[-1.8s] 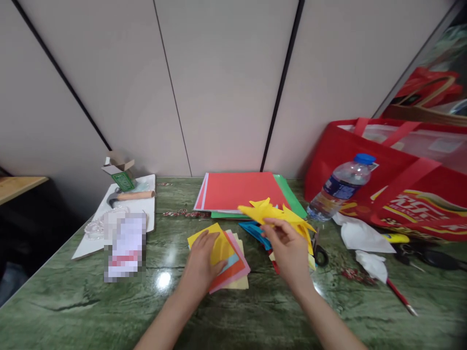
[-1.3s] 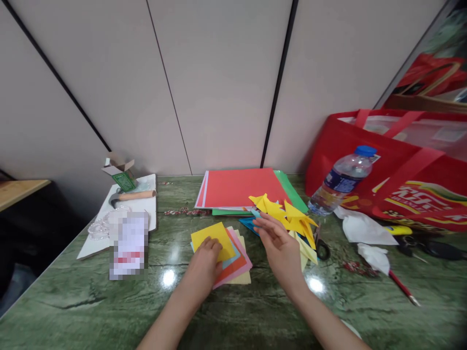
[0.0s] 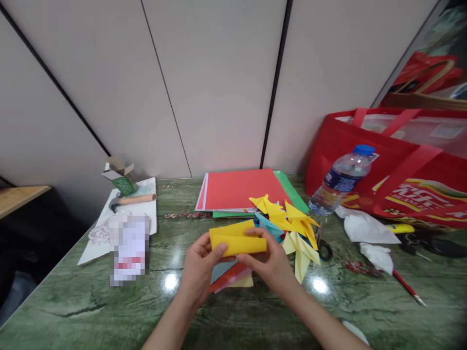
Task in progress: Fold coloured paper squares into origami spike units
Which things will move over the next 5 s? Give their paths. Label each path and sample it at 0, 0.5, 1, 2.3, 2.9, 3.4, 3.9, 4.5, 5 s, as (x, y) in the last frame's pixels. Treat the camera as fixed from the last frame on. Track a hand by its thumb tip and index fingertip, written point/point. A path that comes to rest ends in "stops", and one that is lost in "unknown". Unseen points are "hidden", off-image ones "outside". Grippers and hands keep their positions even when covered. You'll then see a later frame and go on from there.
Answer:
yellow paper square: (237, 239) (239, 245) (242, 254) stops
left hand: (229, 244)/(228, 233) (233, 247)/(229, 234) (236, 253)/(234, 244) (237, 251)/(233, 243) (236, 251)/(233, 244) (236, 250)/(233, 244) (237, 250)/(234, 245) (233, 247)/(230, 240) (233, 248)/(232, 243)
right hand: (239, 255)/(245, 235) (243, 251)/(250, 224) (246, 245)/(249, 232) (245, 245)/(246, 241) (245, 245)/(248, 243) (245, 245)/(249, 244) (245, 246)/(245, 247) stops

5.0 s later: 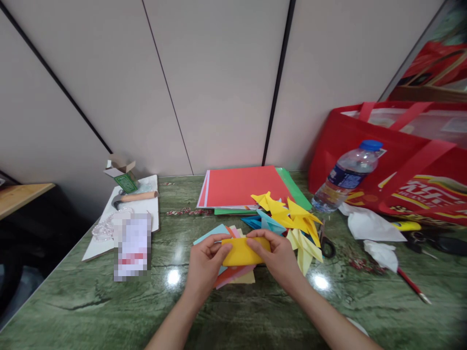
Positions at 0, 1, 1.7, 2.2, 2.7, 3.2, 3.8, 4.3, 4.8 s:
yellow paper square: (244, 251) (245, 250) (244, 249) (243, 248) (244, 250) (247, 271) (242, 251) (241, 246) (240, 246)
left hand: (235, 245)/(234, 240) (234, 244)/(234, 239) (233, 244)/(233, 239) (230, 243)/(231, 238) (229, 243)/(230, 240) (238, 253)/(238, 251) (230, 238)/(229, 233) (245, 254)/(239, 258) (248, 261)/(244, 254)
right hand: (248, 239)/(247, 240) (248, 240)/(248, 240) (248, 239)/(251, 234) (252, 236)/(255, 234) (251, 238)/(253, 237) (255, 263)/(246, 262) (251, 254)/(244, 244) (249, 252)/(244, 240) (247, 254)/(243, 241)

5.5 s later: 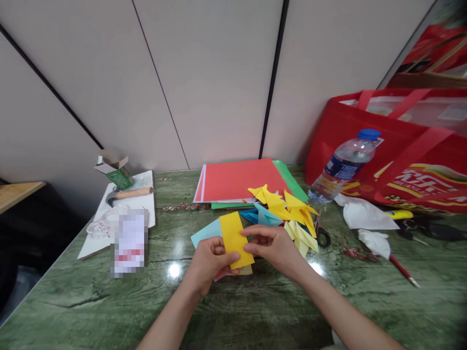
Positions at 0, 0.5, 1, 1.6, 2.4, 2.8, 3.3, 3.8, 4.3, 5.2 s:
yellow paper square: (236, 240) (232, 249) (231, 252) (233, 251) (233, 249) (234, 249) stops
left hand: (244, 256)/(240, 248) (231, 238)/(233, 232) (230, 238)/(229, 237) (222, 231)/(223, 236) (231, 237)/(230, 244) (234, 238)/(234, 240) (242, 245)/(241, 241) stops
right hand: (244, 249)/(240, 236) (242, 257)/(236, 243) (242, 262)/(233, 246) (243, 258)/(235, 236) (243, 258)/(235, 235) (243, 255)/(236, 236) (244, 235)/(241, 231) (245, 230)/(243, 240) (245, 231)/(243, 242) (242, 234)/(244, 246)

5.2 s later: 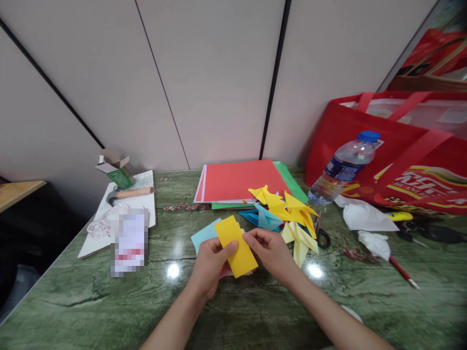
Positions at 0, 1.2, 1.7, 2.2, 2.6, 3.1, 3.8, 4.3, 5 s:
yellow paper square: (236, 246) (234, 244) (243, 246) (247, 249) (248, 250) (249, 250) (249, 248) (244, 248) (238, 250)
left hand: (242, 244)/(241, 241) (240, 242)/(242, 240) (252, 248)/(252, 243) (256, 253)/(258, 251) (257, 253)/(257, 254) (256, 256)/(256, 256) (255, 258)/(255, 260) (249, 250)/(250, 247) (245, 248)/(245, 245)
right hand: (242, 234)/(244, 246) (240, 237)/(244, 249) (252, 232)/(249, 240) (255, 232)/(254, 243) (255, 231)/(254, 240) (255, 232)/(254, 240) (255, 232)/(254, 242) (251, 232)/(250, 235) (249, 258)/(240, 236)

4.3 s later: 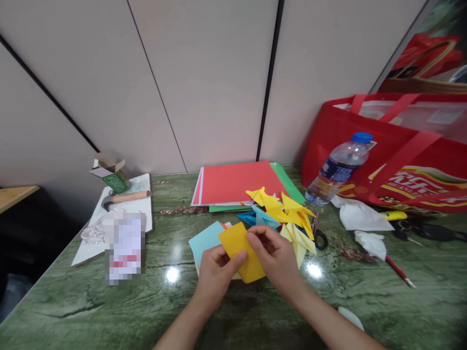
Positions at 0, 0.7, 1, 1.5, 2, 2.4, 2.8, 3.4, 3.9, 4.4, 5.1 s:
yellow paper square: (242, 252) (236, 254) (235, 253) (236, 247) (237, 241) (240, 237) (239, 237) (235, 246) (233, 249) (232, 253) (232, 255)
left hand: (247, 255)/(248, 251) (242, 252)/(243, 249) (242, 252)/(242, 249) (240, 250)/(237, 254) (241, 251)/(229, 262) (245, 254)/(243, 265) (246, 260)/(245, 262) (240, 249)/(236, 261) (235, 245)/(232, 253) (231, 243)/(230, 246) (225, 238)/(221, 251)
right hand: (248, 236)/(247, 238) (247, 263)/(237, 240) (243, 257)/(238, 247) (244, 252)/(239, 240) (246, 248)/(242, 235) (248, 245)/(246, 231) (247, 246)/(244, 232) (244, 253)/(238, 242) (244, 255)/(237, 245) (243, 258)/(235, 249) (242, 259)/(234, 251)

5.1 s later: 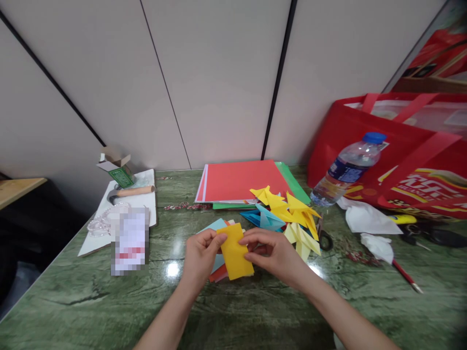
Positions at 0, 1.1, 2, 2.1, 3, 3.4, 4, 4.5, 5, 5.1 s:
yellow paper square: (236, 251) (244, 246) (240, 239) (233, 233) (227, 231) (237, 238) (245, 224) (243, 234) stops
left hand: (229, 235)/(225, 247) (246, 254)/(244, 252) (242, 248)/(238, 244) (236, 243)/(234, 240) (230, 241)/(225, 234) (235, 246)/(230, 234) (210, 223)/(203, 220) (222, 229)/(226, 230) (227, 239)/(229, 235) (224, 238)/(228, 236)
right hand: (246, 256)/(238, 247) (255, 238)/(251, 222) (249, 245)/(255, 210) (252, 242)/(257, 208) (253, 236)/(257, 216) (245, 247)/(248, 221) (252, 231)/(257, 220) (253, 232)/(251, 232) (261, 227)/(253, 229) (259, 229)/(252, 228)

